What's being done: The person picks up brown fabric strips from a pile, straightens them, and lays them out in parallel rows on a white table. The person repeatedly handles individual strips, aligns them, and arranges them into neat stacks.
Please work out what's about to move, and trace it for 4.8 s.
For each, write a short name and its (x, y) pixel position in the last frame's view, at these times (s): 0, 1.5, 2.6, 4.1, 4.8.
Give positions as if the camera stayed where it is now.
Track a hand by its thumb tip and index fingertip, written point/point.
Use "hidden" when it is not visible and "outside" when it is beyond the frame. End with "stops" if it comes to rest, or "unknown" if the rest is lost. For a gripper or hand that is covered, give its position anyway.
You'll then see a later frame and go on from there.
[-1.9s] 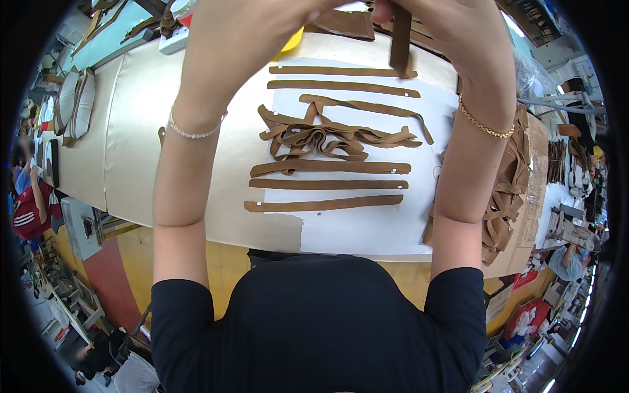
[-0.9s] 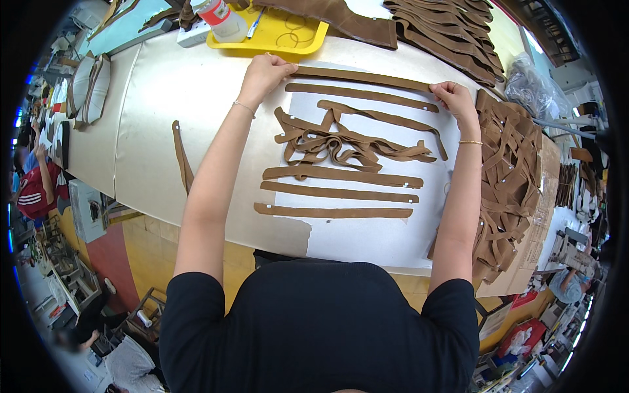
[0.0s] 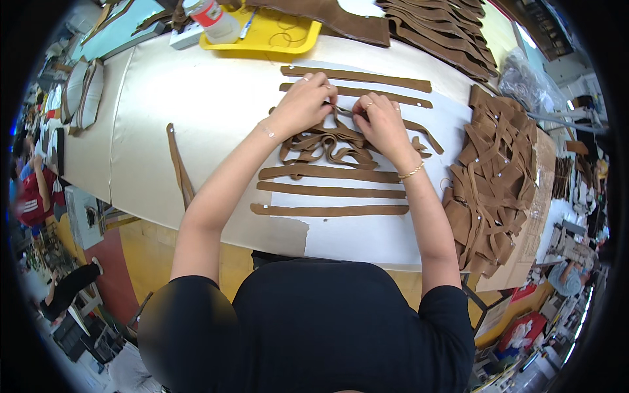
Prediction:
left hand: (326, 108)/(331, 99) (285, 97)/(288, 86) (269, 124)/(270, 116) (258, 132)/(255, 123) (247, 144)/(243, 138)
right hand: (359, 116)/(360, 111) (424, 118)/(426, 112) (346, 154)/(345, 140) (363, 144)/(362, 135) (452, 144)/(454, 138)

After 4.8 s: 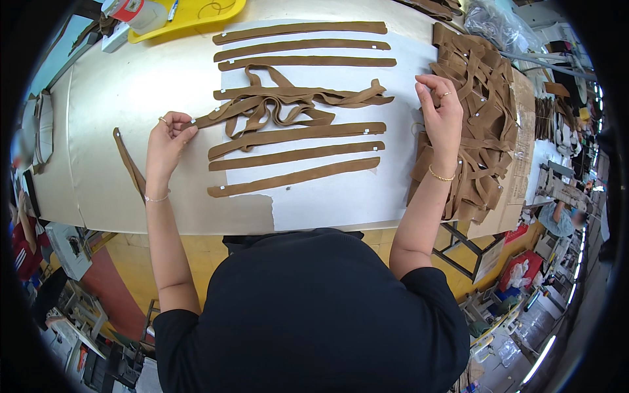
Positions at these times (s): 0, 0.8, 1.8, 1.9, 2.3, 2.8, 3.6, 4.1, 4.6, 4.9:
brown fabric strip: (307, 61) (307, 61) (307, 61) (307, 61) (300, 60) (227, 8) (293, 41) (287, 44) stops
brown fabric strip: (280, 98) (281, 95) (273, 97) (273, 97) (273, 97) (273, 97) (273, 97) (273, 97) (273, 97) (267, 99)
left hand: (194, 127)/(190, 122) (196, 129)/(196, 125) (191, 105)/(186, 96) (196, 96)/(192, 87) (228, 70)/(221, 69) (251, 30)/(244, 5) (219, 47)/(221, 49) (214, 71)/(206, 72) (179, 106)/(178, 102) (192, 120)/(189, 117)
right hand: (419, 85)/(421, 79) (403, 75)/(403, 68) (401, 64)/(401, 58) (396, 58)/(395, 52) (337, 57)/(336, 48) (238, 6)/outside (393, 37)/(391, 34) (393, 42)/(404, 36) (386, 49)/(387, 45) (354, 52)/(353, 46)

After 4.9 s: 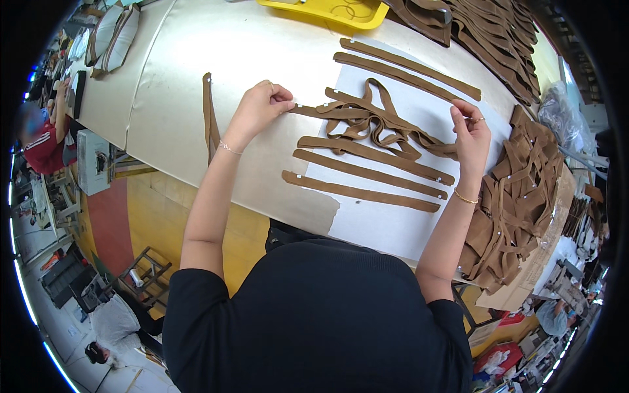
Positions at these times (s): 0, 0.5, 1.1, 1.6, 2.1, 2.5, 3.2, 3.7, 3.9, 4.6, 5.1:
brown fabric strip: (369, 116) (372, 115) (354, 116) (366, 84) (416, 65) (433, 38) (485, 4) (428, 80) (411, 89) (407, 94) (407, 94)
brown fabric strip: (391, 118) (393, 118) (367, 113) (376, 75) (423, 51) (440, 27) outside (427, 77) (411, 84) (397, 89) (397, 89)
brown fabric strip: hidden hidden hidden hidden hidden hidden (420, 144) (420, 144) (420, 144) (420, 144) (401, 134)
left hand: (289, 102)/(286, 98) (330, 92)/(328, 87) (296, 109)/(288, 105) (363, 73)/(366, 64) (405, 58)/(407, 28) (457, 74)/outside (435, 55)/(445, 48) (343, 71)/(329, 82) (347, 68)/(341, 73) (335, 95)/(338, 89) (332, 101)/(334, 93)
right hand: (453, 108)/(453, 102) (414, 105)/(414, 98) (370, 89)/(368, 85) (383, 82)/(383, 70) (422, 62)/(407, 48) (462, 34)/(447, 17) unknown

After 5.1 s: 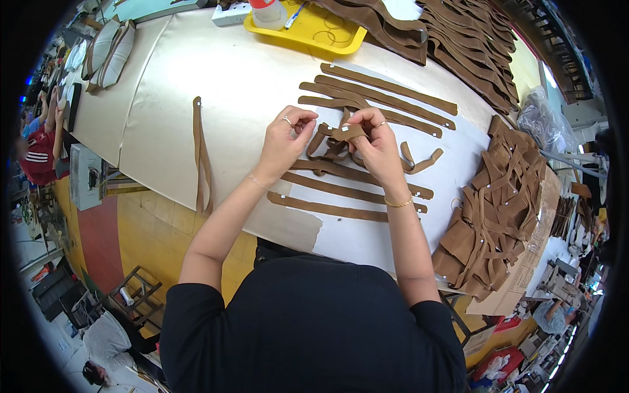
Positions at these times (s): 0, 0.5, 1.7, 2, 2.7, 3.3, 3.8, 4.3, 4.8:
brown fabric strip: (378, 152) (395, 150) (461, 176) (469, 177) (450, 177) stops
brown fabric strip: (346, 152) (360, 147) (361, 146) (360, 145) (391, 128) (394, 154) (383, 188) stops
brown fabric strip: hidden hidden (335, 148) (335, 148) (335, 148) (335, 148) (335, 148) (326, 149) (316, 136)
left hand: (313, 124)/(315, 117) (323, 132)/(321, 119) (300, 128)/(294, 114) (322, 129)/(316, 123) (392, 76)/outside (317, 157)/(318, 162) (273, 160)/(269, 152) (296, 130)/(297, 126) (285, 107)/(295, 128)
right hand: (348, 134)/(350, 123) (431, 121)/(417, 108) (542, 196)/(550, 182) (541, 186)/(548, 172) (441, 122)/(453, 85) (475, 162)/(473, 155) (420, 201)/(428, 195) (321, 150)/(323, 126) (316, 134)/(305, 132)

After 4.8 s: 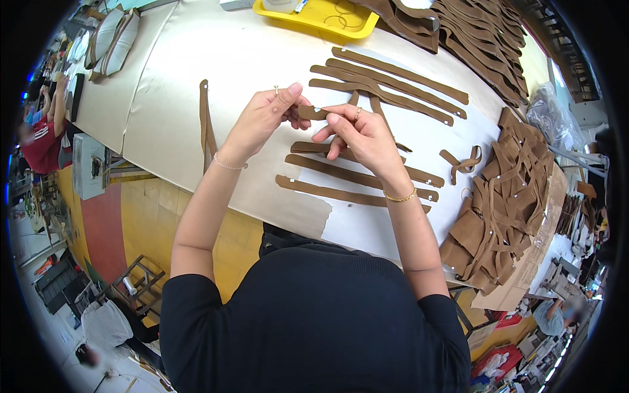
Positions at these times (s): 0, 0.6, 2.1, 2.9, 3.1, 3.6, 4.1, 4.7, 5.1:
brown fabric strip: (329, 118) (358, 110) (495, 134) (483, 143) (491, 127) (478, 131) (476, 160) (475, 157) (486, 165)
left hand: (298, 86)/(307, 109) (333, 74)/(341, 86) (546, 124)/(565, 66) (485, 183)/(507, 123) (498, 156)/(505, 135) (483, 146)/(478, 154) (472, 199)/(475, 195) (475, 182)/(470, 182) (472, 197)/(464, 208)
right hand: (330, 116)/(318, 114) (358, 122)/(353, 109) (539, 124)/(546, 107) (540, 135)/(551, 124) (518, 135)/(534, 118) (516, 129)/(528, 119) (520, 142)/(529, 130) (518, 153)/(528, 137) (553, 150)/(554, 139)

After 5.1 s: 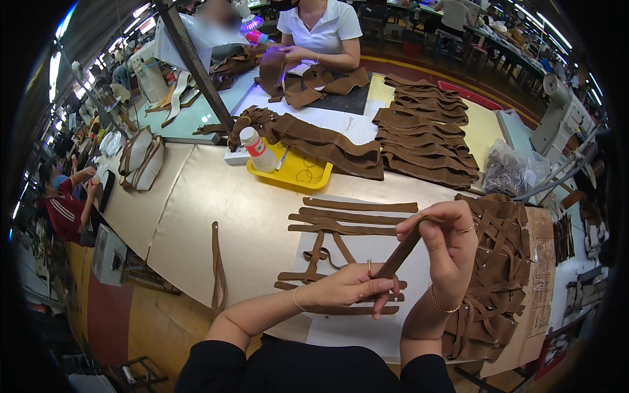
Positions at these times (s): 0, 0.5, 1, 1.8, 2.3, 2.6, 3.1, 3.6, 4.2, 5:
brown fabric strip: (398, 257) (417, 265) (361, 254) (460, 281) (446, 262) (422, 256) (296, 202) (331, 236) (348, 256) (348, 256)
brown fabric strip: (330, 235) (330, 235) (330, 235) (329, 235) (325, 245) (256, 219) (249, 232) (227, 266) (256, 259) (257, 262)
left hand: (391, 283)/(394, 294) (344, 299)/(349, 308) (293, 246)/(293, 253) (347, 266)/(355, 259) (331, 230)/(337, 233) (232, 170)/(249, 174) (296, 213)/(304, 184) (266, 243)/(267, 247) (288, 222)/(282, 214) (294, 230)/(291, 225)
right hand: (422, 223)/(424, 214) (491, 223)/(489, 214) (437, 248)/(437, 242) (511, 242)/(517, 221) (507, 244)/(513, 220) (464, 229)/(467, 198) (300, 169)/(288, 148) (417, 206)/(414, 195) (411, 243)/(416, 237) (405, 236)/(408, 234)

